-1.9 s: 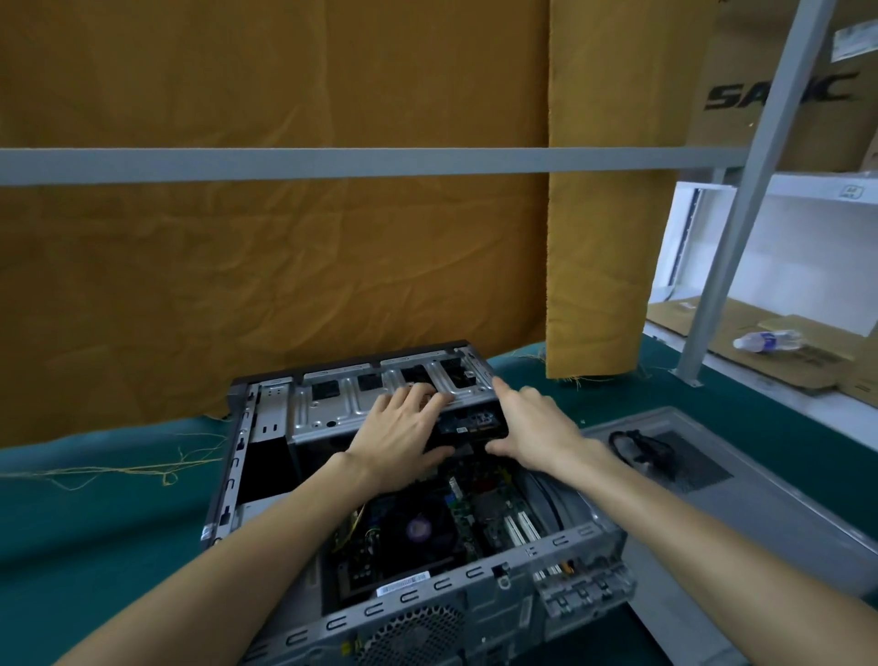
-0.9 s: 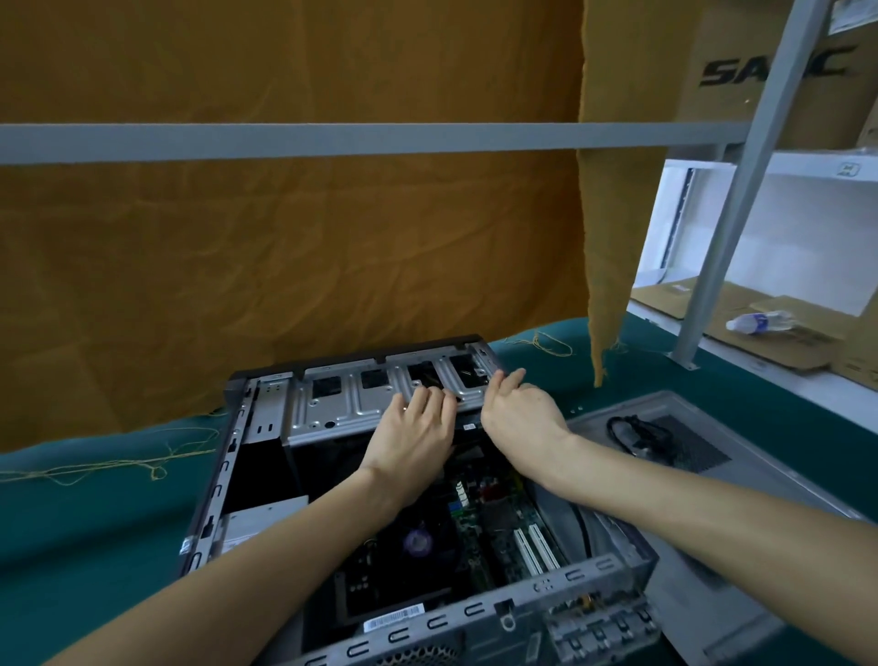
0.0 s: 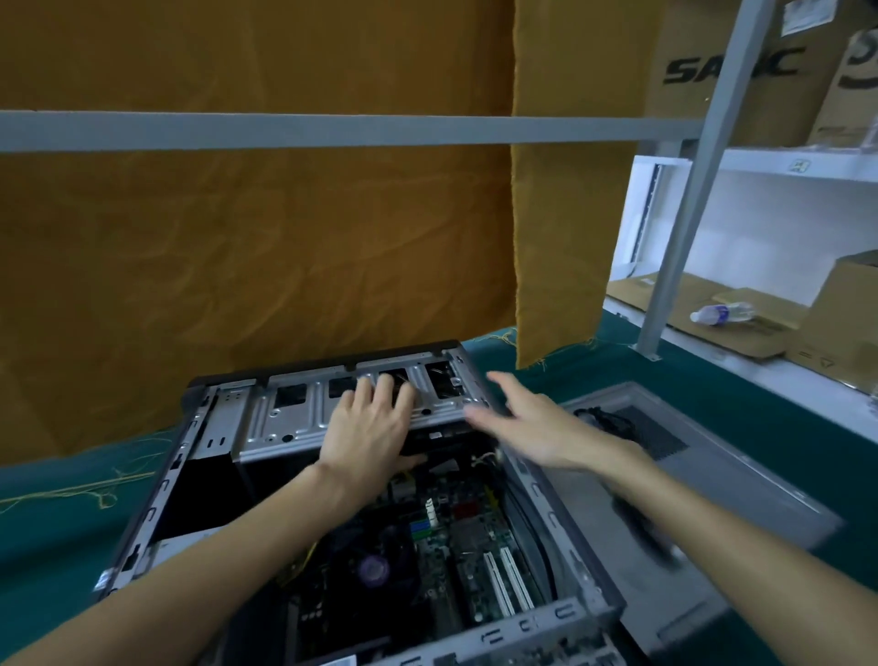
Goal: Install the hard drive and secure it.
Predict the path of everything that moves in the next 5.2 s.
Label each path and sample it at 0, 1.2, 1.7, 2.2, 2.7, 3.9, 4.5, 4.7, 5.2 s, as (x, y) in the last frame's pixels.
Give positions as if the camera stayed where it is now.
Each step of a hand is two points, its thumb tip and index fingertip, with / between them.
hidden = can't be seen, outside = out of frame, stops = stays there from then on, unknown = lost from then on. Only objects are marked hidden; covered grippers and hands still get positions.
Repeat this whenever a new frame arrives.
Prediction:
gray and white screwdriver: hidden (537, 403) (505, 373) (441, 386) (432, 407) (436, 306) (382, 312) (382, 313) (377, 317)
small screw: hidden hidden (459, 332) (379, 318) (372, 334) (363, 356) (386, 385) stops
left hand: (427, 452)/(409, 388) (462, 389)/(462, 353) (454, 334)/(465, 320) (376, 319)/(384, 319) (376, 321)/(388, 321) (360, 368)/(364, 359) (382, 392)/(391, 379) (378, 391)/(392, 381) (374, 385)/(377, 389)
right hand: (463, 404)/(484, 372) (534, 405)/(536, 409) (457, 335)/(464, 349) (420, 379)/(411, 366) (407, 401)/(403, 394) (450, 284)/(454, 281) (367, 281)/(375, 261) (365, 284)/(372, 262) (356, 288)/(364, 259)

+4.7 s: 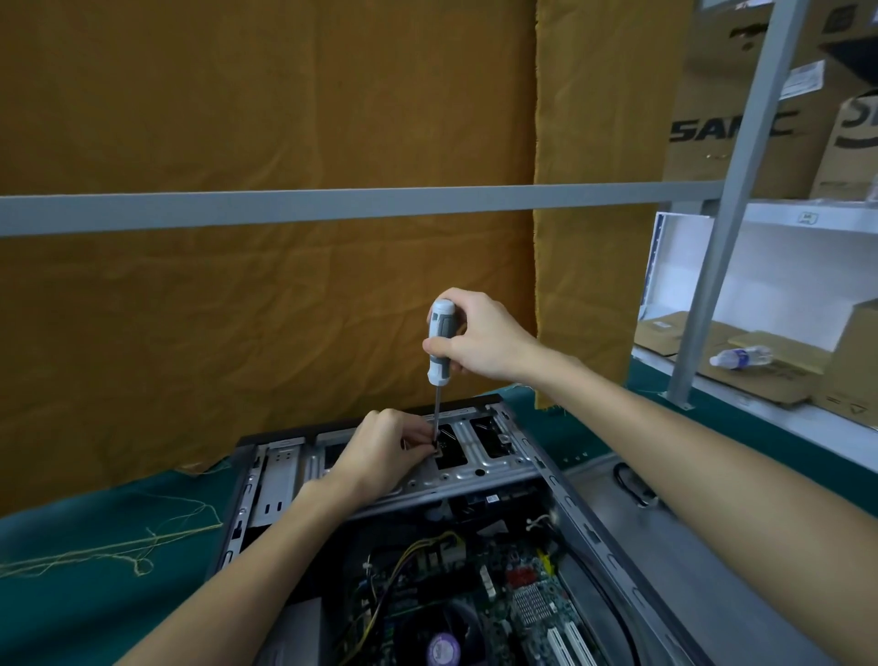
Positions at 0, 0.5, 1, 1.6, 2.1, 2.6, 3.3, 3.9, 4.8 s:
left hand: (428, 448)/(441, 437) (427, 443)/(430, 447) (464, 526)/(472, 529) (468, 524)/(477, 523) (466, 523)/(474, 518) (464, 524)/(469, 516) (467, 524)/(473, 516) (467, 522)/(475, 517) (451, 505)/(470, 502)
right hand: (423, 344)/(430, 323) (415, 348)/(423, 320) (414, 341)/(426, 331) (402, 339)/(420, 327) (413, 347)/(430, 333) (400, 337)/(424, 330) (416, 358)/(420, 341) (408, 343)/(426, 339) (405, 343)/(438, 343)

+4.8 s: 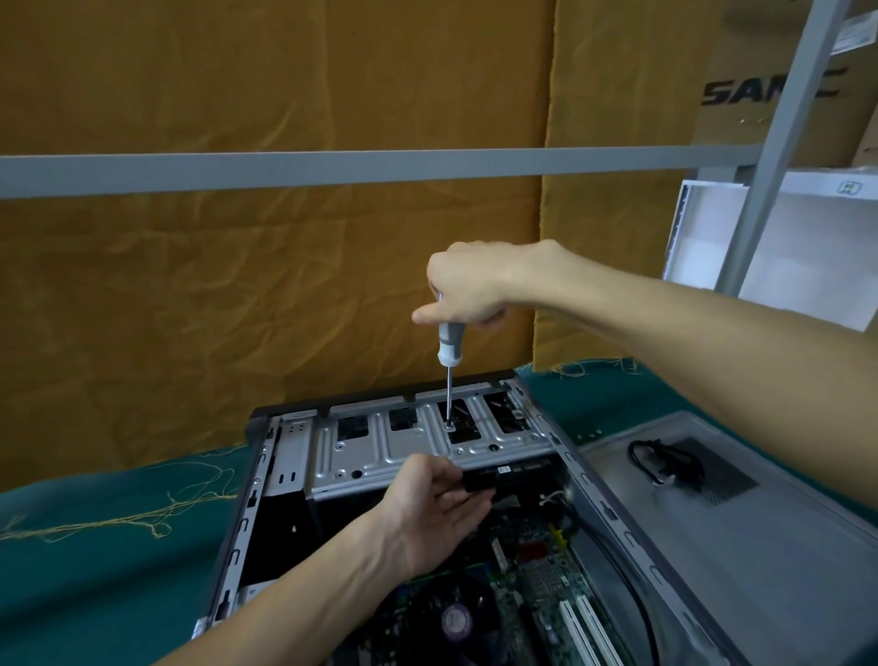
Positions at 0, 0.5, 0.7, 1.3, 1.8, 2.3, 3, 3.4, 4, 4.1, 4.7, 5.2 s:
gray and white screwdriver: (450, 353) (438, 353) (437, 357) (448, 354) (446, 313) (626, 436) (579, 419) (619, 387) (609, 346) (611, 314) (598, 317) (557, 327)
small screw: hidden hidden hidden hidden hidden hidden hidden (558, 350) (528, 332) (525, 349) (517, 366) (528, 401)
left hand: (465, 479)/(483, 476) (465, 480)/(480, 481) (468, 482)/(481, 481) (471, 495)/(479, 485) (480, 495)/(490, 498) (484, 401)/(498, 405) (482, 408)/(500, 409) (519, 371)/(528, 360) (521, 330)/(526, 329) (520, 346)/(523, 342) (516, 372)/(514, 364) (531, 405)/(533, 395)
right hand: (419, 315)/(453, 316) (408, 330)/(422, 324) (384, 313)/(412, 325) (416, 315)/(434, 320) (391, 257)/(418, 274) (608, 434)/(616, 434) (594, 423)/(587, 424) (558, 359)/(558, 356) (567, 278)/(569, 283) (599, 234)/(603, 254) (619, 252)/(615, 272) (556, 251)/(550, 284)

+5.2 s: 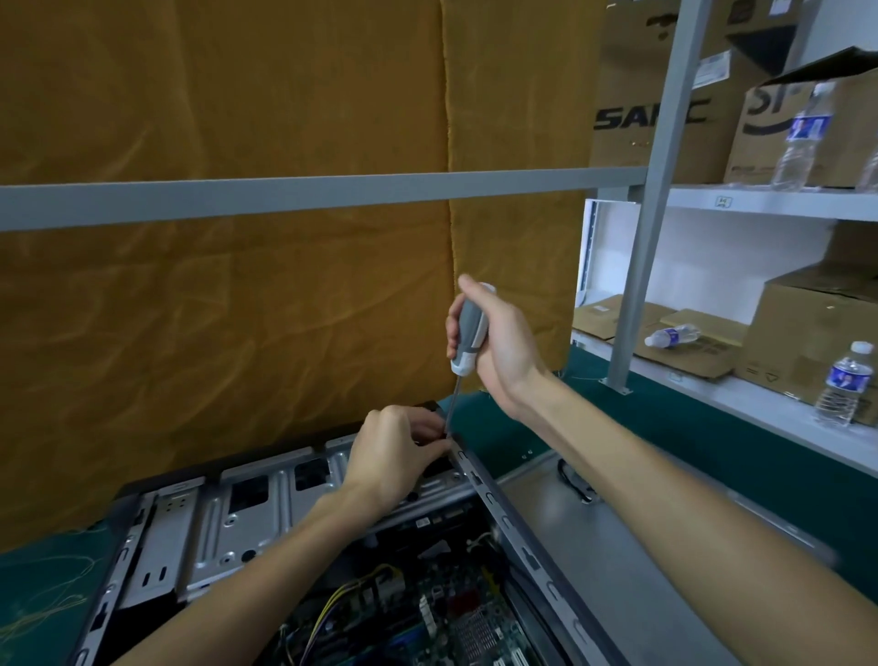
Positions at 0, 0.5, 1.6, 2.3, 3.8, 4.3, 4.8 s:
gray and white screwdriver: (464, 361) (452, 371) (445, 375) (444, 373) (433, 378) (425, 382) (425, 380)
left hand: (451, 442)/(452, 430) (428, 459)/(441, 425) (446, 520)/(435, 445) stops
right hand: (455, 280)/(453, 315) (432, 300)/(434, 328) (406, 333)/(424, 314) (429, 353)/(423, 325) (415, 357)/(434, 343) (376, 336)/(407, 347) (376, 324)/(403, 347)

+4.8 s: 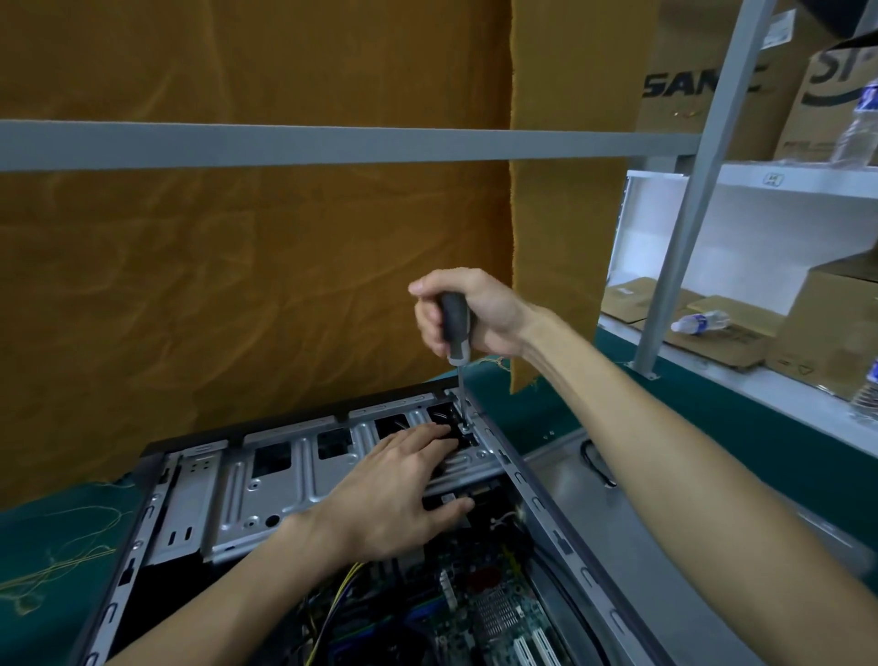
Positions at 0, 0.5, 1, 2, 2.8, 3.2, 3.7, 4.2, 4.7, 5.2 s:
gray and white screwdriver: (458, 353) (463, 353) (487, 294) (552, 421) (504, 396) (463, 373) (484, 372) (474, 380) (447, 356) (403, 387)
small screw: hidden hidden hidden hidden (409, 312) (350, 388) (363, 399) (368, 405) (382, 432) (402, 469)
left hand: (476, 495)/(460, 426) (476, 497)/(460, 435) (464, 448)/(460, 427) (439, 430)/(455, 434) (399, 323)/(411, 309) (346, 398)/(349, 379) (351, 409)/(356, 390) (362, 417)/(366, 396) (378, 438)/(388, 413) (389, 472)/(406, 453)
right hand: (408, 291)/(437, 317) (414, 300)/(448, 317) (444, 232)/(468, 233) (554, 433)/(556, 432) (405, 321)/(389, 330) (484, 320)/(490, 322) (518, 337)/(515, 340) (509, 346)/(506, 351) (462, 292)/(466, 295) (380, 314)/(386, 319)

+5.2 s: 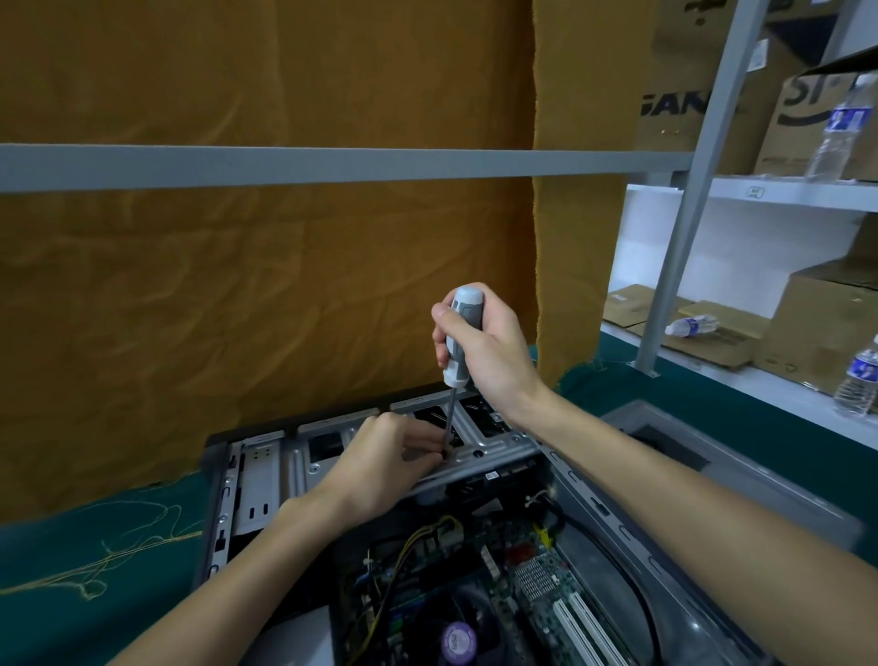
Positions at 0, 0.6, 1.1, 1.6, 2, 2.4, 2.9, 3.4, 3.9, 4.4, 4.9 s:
gray and white screwdriver: (457, 373) (454, 376) (449, 380) (452, 376) (459, 377) (452, 379) (454, 382) (449, 380) (450, 384) (440, 379) (591, 420)
left hand: (435, 455)/(449, 438) (449, 429)/(452, 434) (447, 431)/(457, 418) (460, 470)/(447, 443) (459, 476)/(446, 448) (460, 477)/(445, 448) (460, 478)/(445, 454) (460, 476)/(445, 451) (460, 478)/(445, 453) (463, 457)/(444, 458) (473, 419)/(479, 405)
right hand: (437, 310)/(441, 314) (437, 307)/(430, 283) (412, 346)/(422, 326) (432, 345)/(433, 318) (413, 331)/(435, 318) (435, 350)/(421, 319) (424, 343)/(429, 322) (418, 342)/(450, 335) (432, 362)/(447, 342) (405, 342)/(438, 350) (570, 424)/(583, 413)

